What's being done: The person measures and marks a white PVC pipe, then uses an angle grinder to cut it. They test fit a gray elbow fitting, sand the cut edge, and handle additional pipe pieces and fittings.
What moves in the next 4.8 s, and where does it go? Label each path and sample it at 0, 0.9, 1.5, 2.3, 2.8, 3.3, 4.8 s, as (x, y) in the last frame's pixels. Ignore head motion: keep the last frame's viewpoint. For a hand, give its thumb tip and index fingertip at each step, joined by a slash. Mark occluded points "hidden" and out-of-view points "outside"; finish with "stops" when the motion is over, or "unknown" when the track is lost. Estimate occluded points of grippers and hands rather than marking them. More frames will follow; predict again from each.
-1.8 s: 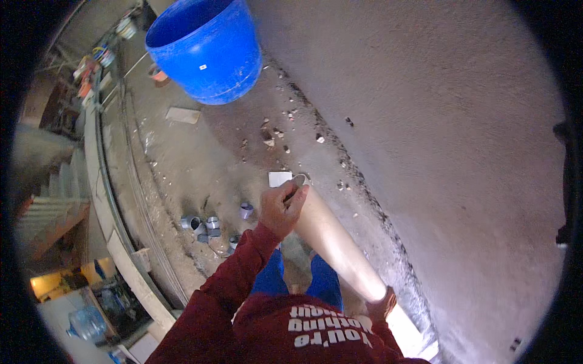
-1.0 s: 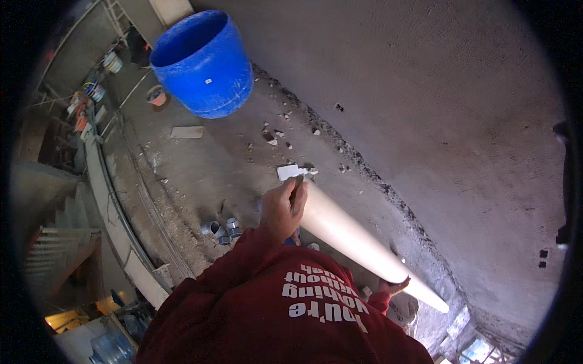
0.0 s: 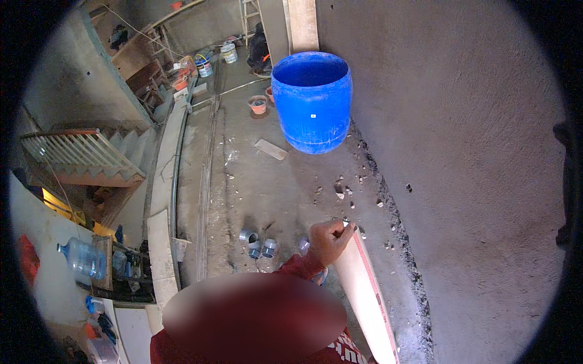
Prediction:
long white PVC pipe: (368, 300) (360, 263) (372, 317) (371, 316) (369, 316) (372, 313) (367, 314)
left hand: (347, 221)/(338, 233) (353, 233)/(351, 236) (354, 234)/(352, 233) (347, 232)/(357, 225) (340, 219)/(343, 217) (329, 253)/(331, 248) (329, 209)/(329, 209)
right hand: (406, 340)/(406, 331) (399, 361)/(400, 351) outside/(395, 359) stops

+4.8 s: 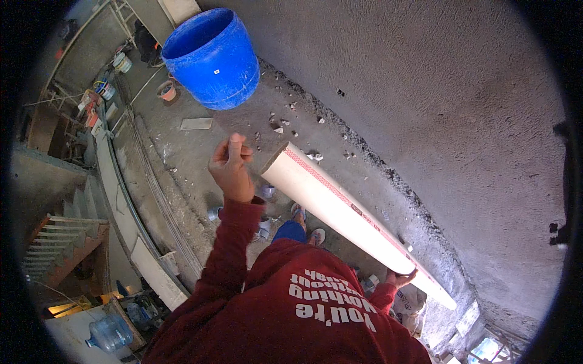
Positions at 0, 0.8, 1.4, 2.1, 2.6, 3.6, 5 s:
left hand: (246, 137)/(248, 138) (275, 145)/(267, 154) (283, 158)/(293, 146) (278, 157)/(276, 150) (277, 147)/(278, 152) (271, 154)/(278, 161) (255, 180)/(257, 172)

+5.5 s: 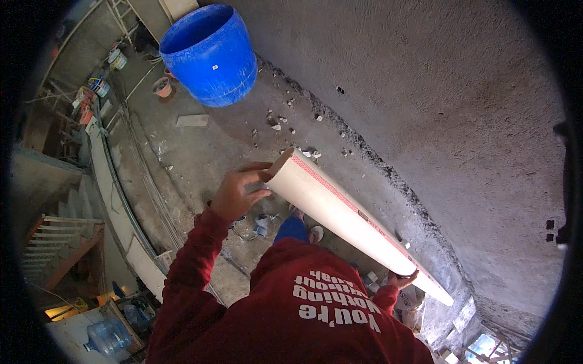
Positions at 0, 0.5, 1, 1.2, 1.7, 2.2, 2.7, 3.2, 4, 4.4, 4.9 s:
left hand: (261, 180)/(266, 169) (260, 188)/(260, 181) (261, 180)/(261, 171) (272, 186)/(271, 181) (262, 162)/(263, 161) (251, 150)/(256, 153) (289, 158)/(286, 155) (285, 158)/(286, 163) (282, 178)/(278, 171) (268, 183)/(266, 178) (269, 160)/(274, 168)

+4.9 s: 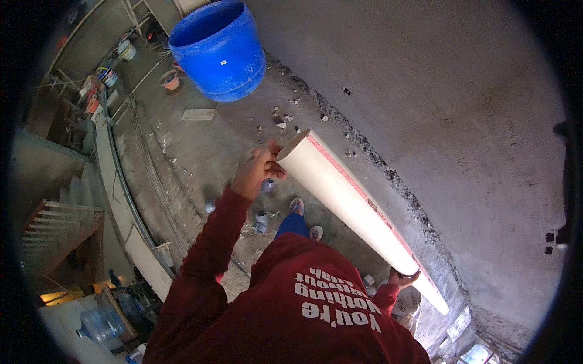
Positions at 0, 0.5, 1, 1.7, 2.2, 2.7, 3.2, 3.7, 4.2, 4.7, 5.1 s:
long white PVC pipe: (364, 217) (363, 222) (364, 217) (364, 217) (363, 222) (363, 226) (359, 228) (362, 229) (354, 233) (361, 223) (355, 230)
left hand: (279, 146)/(283, 155) (289, 150)/(278, 154) (290, 136)/(293, 136) (286, 129)/(292, 129) (301, 136)/(301, 134) (304, 135)/(297, 144) (284, 122)/(280, 135) (303, 147)/(294, 158) (278, 128)/(265, 136) (301, 153)/(289, 160) (285, 164)/(281, 165)

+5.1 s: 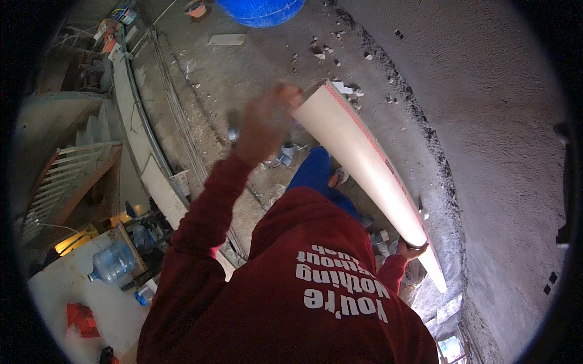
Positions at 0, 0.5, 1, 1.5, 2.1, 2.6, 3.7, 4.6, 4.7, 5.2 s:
long white PVC pipe: (378, 180) (369, 215) (335, 206) (322, 205) (340, 247) (256, 285) (36, 204) hidden outside (247, 262)
left hand: (299, 99)/(297, 100) (260, 134)/(264, 140) (221, 128)/(225, 134) (218, 134)/(222, 140) (172, 171)/(179, 158) (46, 179)/(44, 167) unknown
right hand: (429, 245)/(424, 232) (410, 246)/(407, 236) (366, 236)/(364, 231) (278, 227)/(275, 227) (335, 269)/(334, 250) (327, 274)/(324, 253) (26, 231)/(30, 222) (58, 212)/(52, 203) (83, 272)/(115, 299) (257, 280)/(263, 276)

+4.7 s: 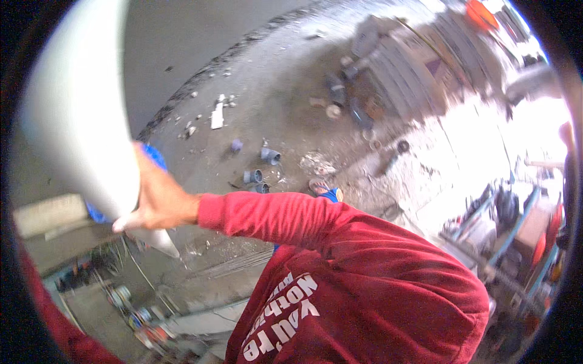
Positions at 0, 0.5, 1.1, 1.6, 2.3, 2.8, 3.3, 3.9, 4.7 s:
long white PVC pipe: (96, 141) (284, 154) (267, 188) (268, 184) (305, 151) (299, 139) (272, 138) (284, 133) (270, 152)
gray PVC elbow fitting: (271, 156) (271, 156) (271, 156) (271, 156) (271, 156) (271, 156) (271, 156) (306, 143) (291, 149)
left hand: outside (247, 191)/(248, 186) (297, 266)/(300, 262) (358, 216)/(356, 218) (295, 171)/(292, 150) (277, 167)/(275, 149) (265, 159)/(258, 142) (265, 168)/(261, 151) (253, 177)/(247, 164)
right hand: (123, 234)/(118, 155) (305, 145)/(307, 141) (342, 135)/(340, 138) (335, 135)/(338, 132) (318, 141)/(320, 144) (332, 155)/(334, 155) (281, 161)/(278, 153) (314, 149)/(313, 141) (297, 147)/(295, 141)

